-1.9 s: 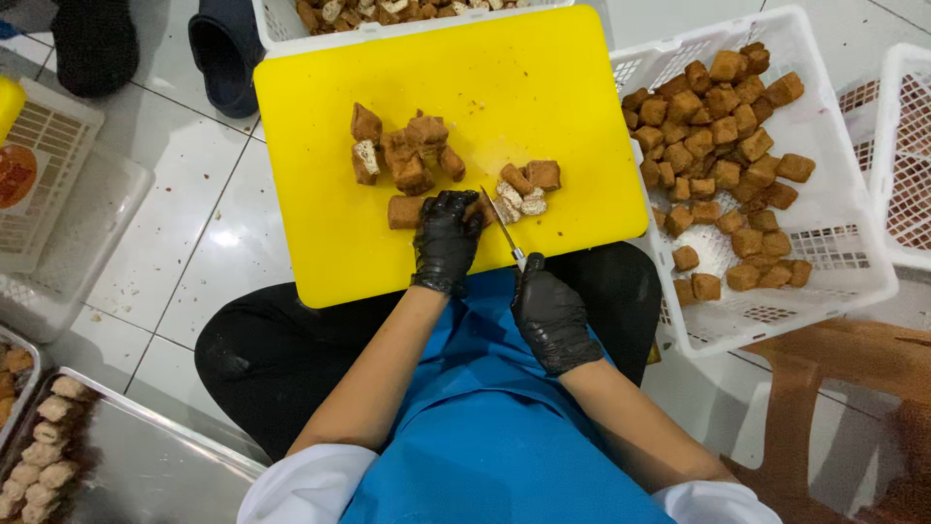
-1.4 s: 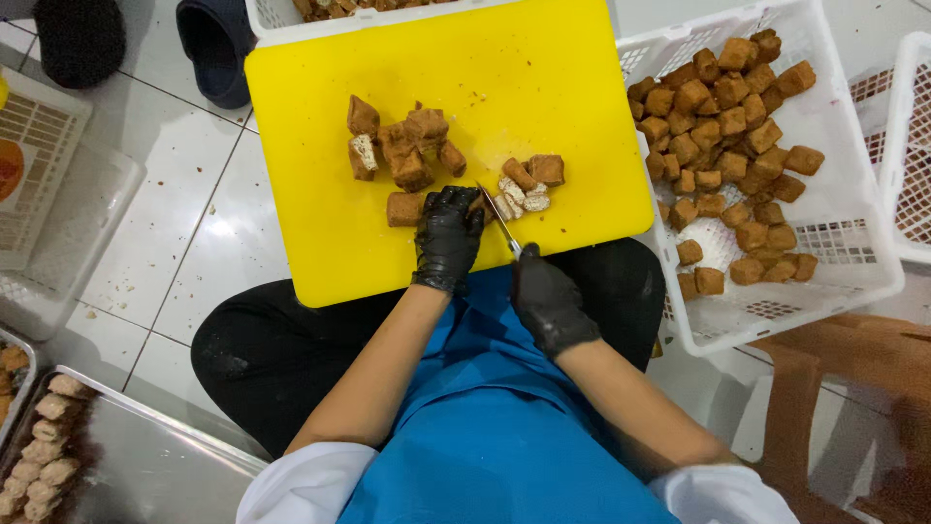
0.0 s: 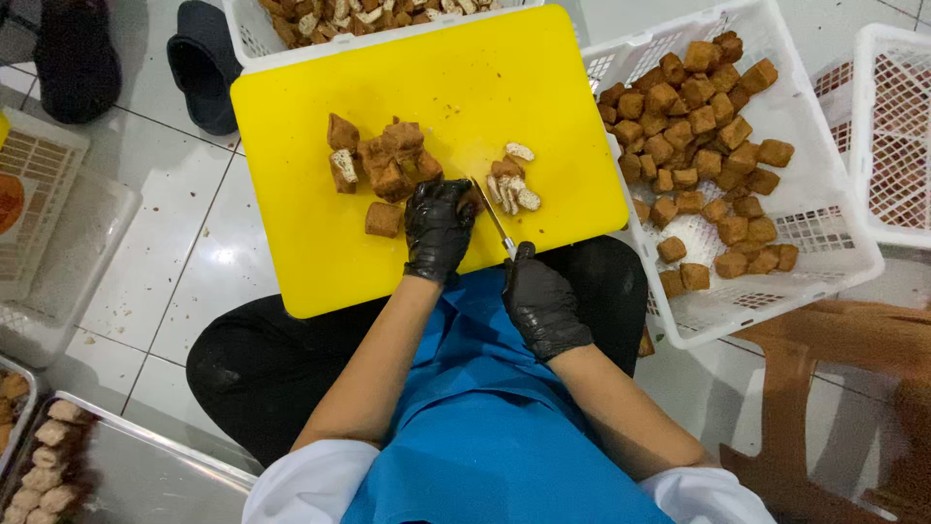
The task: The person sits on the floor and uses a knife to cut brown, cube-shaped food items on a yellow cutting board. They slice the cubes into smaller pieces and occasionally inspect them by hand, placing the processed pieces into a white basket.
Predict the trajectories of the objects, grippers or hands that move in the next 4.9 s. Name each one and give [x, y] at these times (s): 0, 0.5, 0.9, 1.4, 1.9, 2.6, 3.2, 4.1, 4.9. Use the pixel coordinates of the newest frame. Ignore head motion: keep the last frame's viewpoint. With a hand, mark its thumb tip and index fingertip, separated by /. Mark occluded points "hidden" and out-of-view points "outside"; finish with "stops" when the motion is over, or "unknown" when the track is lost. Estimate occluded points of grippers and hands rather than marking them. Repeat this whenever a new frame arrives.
small kitchen knife: [503, 236] [485, 215] [508, 252] [564, 138] [574, 152] stops
handful of tofu slices: [512, 182] [512, 182] [512, 182] [512, 182] [486, 220] outside hidden hidden hidden
fried tofu cube: [470, 201] [467, 202] [473, 204] [442, 219] [442, 219] [442, 219] [445, 210] hidden hidden
fried tofu cube: [383, 220] [383, 220] [383, 220] [423, 189] [405, 239] [408, 247] [387, 230] [390, 183] [373, 135]
left hand: [469, 208]/[468, 185] [474, 207]/[469, 192] [472, 205]/[466, 192] [429, 194]/[411, 176] [410, 237]/[393, 222] [413, 245]/[398, 230] [326, 166]/[305, 147] [376, 174]/[386, 162] [350, 124]/[376, 116]
right hand: [507, 264]/[521, 261] [500, 233]/[503, 238] [516, 276]/[524, 273] [535, 175]/[560, 148] [470, 234]/[469, 218] outside [419, 211]/[450, 144] [405, 205]/[410, 174] [373, 156]/[375, 127]

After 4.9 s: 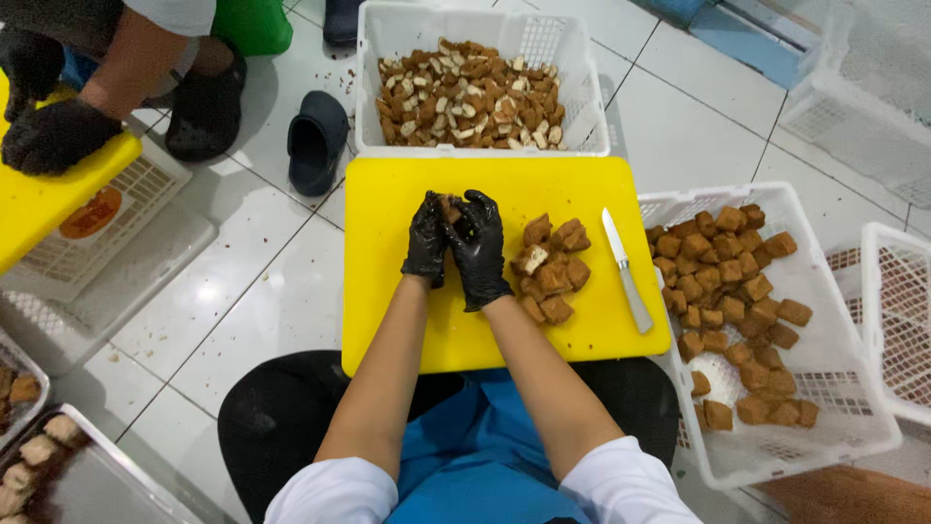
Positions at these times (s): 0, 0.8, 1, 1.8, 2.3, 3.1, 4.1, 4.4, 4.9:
fried tofu cube: [449, 210] [453, 194] [461, 193] [462, 199] [444, 192] [434, 208] stops
fried tofu cube: hidden hidden hidden hidden hidden [512, 220] [533, 219] [540, 211] [532, 217]
left hand: [427, 197]/[449, 195] [439, 191]/[456, 185] [438, 194]/[459, 191] [442, 189]/[463, 190] [454, 193]/[446, 181] [473, 179]/[506, 208] [515, 199]/[532, 196] stops
right hand: [447, 227]/[456, 204] [453, 211]/[457, 187] [458, 210]/[458, 190] [462, 214]/[463, 197] [493, 227]/[500, 206] [528, 234]/[543, 214] [533, 228]/[533, 208] [536, 226]/[539, 201] [537, 229]/[542, 209]

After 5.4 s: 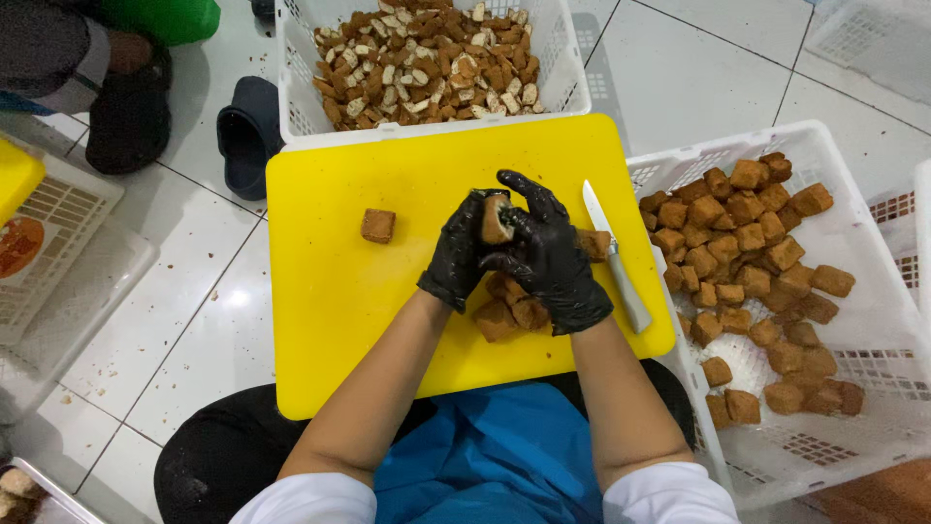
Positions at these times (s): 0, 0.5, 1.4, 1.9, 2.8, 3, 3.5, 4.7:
fried tofu cube: [496, 220] [473, 201] [423, 217] stops
fried tofu cube: hidden hidden [487, 223] [501, 224] [501, 226] [501, 227] [503, 234] hidden
left hand: [479, 201]/[502, 194] [455, 182]/[472, 178] [466, 200]/[486, 197] [491, 213]/[505, 203] [492, 212]/[504, 200] [495, 216]/[508, 208] [479, 203]/[508, 202] [505, 231]/[505, 193]
right hand: [488, 258]/[501, 211] [501, 245]/[502, 201] [494, 255]/[504, 223] [495, 251]/[498, 209] [502, 250]/[508, 215] [509, 239]/[504, 220] [502, 247]/[495, 221] [517, 219]/[524, 191]

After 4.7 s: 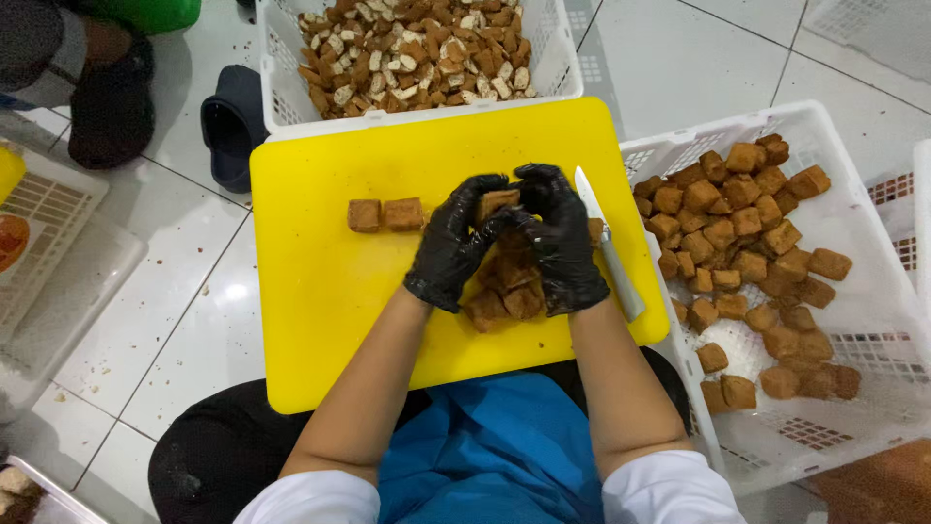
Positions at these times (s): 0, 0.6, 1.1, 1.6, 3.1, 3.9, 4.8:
fried tofu cube: [496, 205] [484, 201] [495, 215] [496, 210] [402, 147] stops
fried tofu cube: hidden hidden hidden hidden [492, 209] [502, 219] [388, 168]
left hand: [499, 221]/[498, 181] [471, 199]/[477, 169] [476, 199]/[502, 188] [481, 201]/[493, 184] [472, 194]/[492, 187] [484, 193]/[509, 189] [408, 163]/[395, 154]
right hand: [511, 208]/[518, 179] [487, 234]/[497, 207] [515, 227]/[502, 205] [499, 235]/[499, 201] [491, 226]/[499, 199] [489, 236]/[489, 205] [570, 238]/[564, 217]

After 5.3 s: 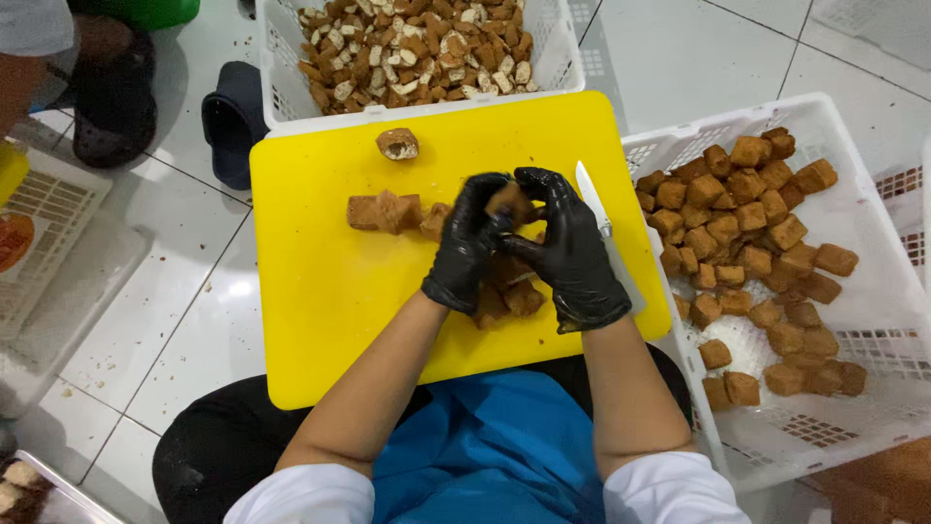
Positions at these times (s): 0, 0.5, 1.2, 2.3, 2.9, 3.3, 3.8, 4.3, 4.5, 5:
fried tofu cube: [509, 205] [483, 221] [488, 219] [488, 212] hidden hidden hidden hidden hidden hidden
handful of fried tofu cubes: hidden hidden hidden hidden [407, 215] [405, 209] [416, 179] [99, 365] outside hidden
left hand: [505, 209]/[502, 177] [487, 212]/[490, 192] [480, 198]/[500, 193] [480, 194]/[504, 182] [445, 242]/[411, 185] [445, 212]/[418, 161] [433, 193]/[425, 173] [46, 373]/[89, 341] outside/[14, 453] [57, 367]/[62, 351]
right hand: [497, 239]/[519, 175] [491, 258]/[486, 215] [493, 241]/[488, 215] [498, 239]/[497, 209] [506, 227]/[512, 195] [516, 217]/[515, 201] [523, 208]/[518, 199] [548, 195]/[542, 190] [546, 196]/[544, 192] [570, 213]/[562, 201]

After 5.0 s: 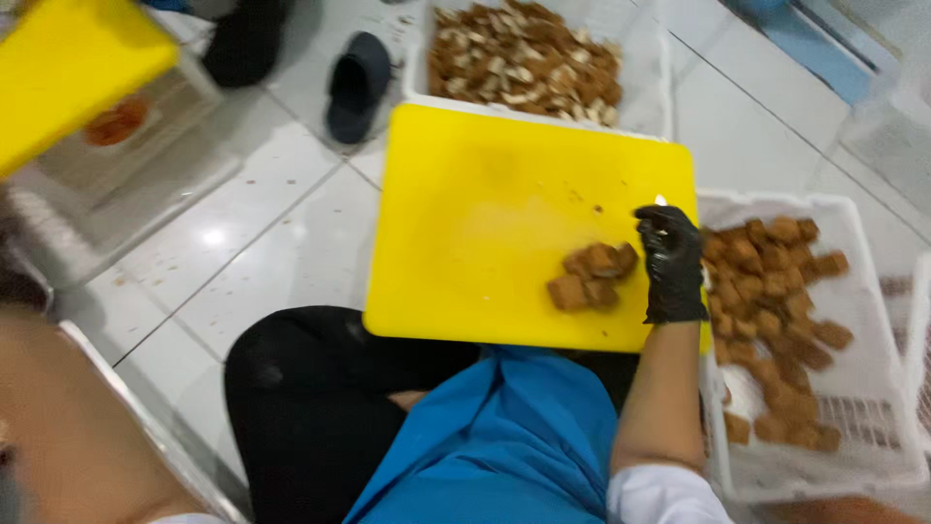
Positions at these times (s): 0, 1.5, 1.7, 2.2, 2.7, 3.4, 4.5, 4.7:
fried tofu cube: hidden [587, 197] [597, 200] [589, 201] [595, 198] [545, 181] stops
left hand: [123, 253]/[128, 241] [569, 183]/[583, 179] [583, 183]/[600, 182] [573, 182]/[594, 186] [584, 191]/[593, 188] [593, 185]/[602, 179] [567, 182]/[586, 188] [594, 210]/[593, 194]
right hand: [644, 224]/[640, 212] [586, 210]/[604, 180] [589, 209]/[599, 179] [593, 217]/[604, 202] [590, 219]/[606, 186] [622, 195]/[628, 181] [589, 222]/[593, 197] [586, 221]/[598, 194]

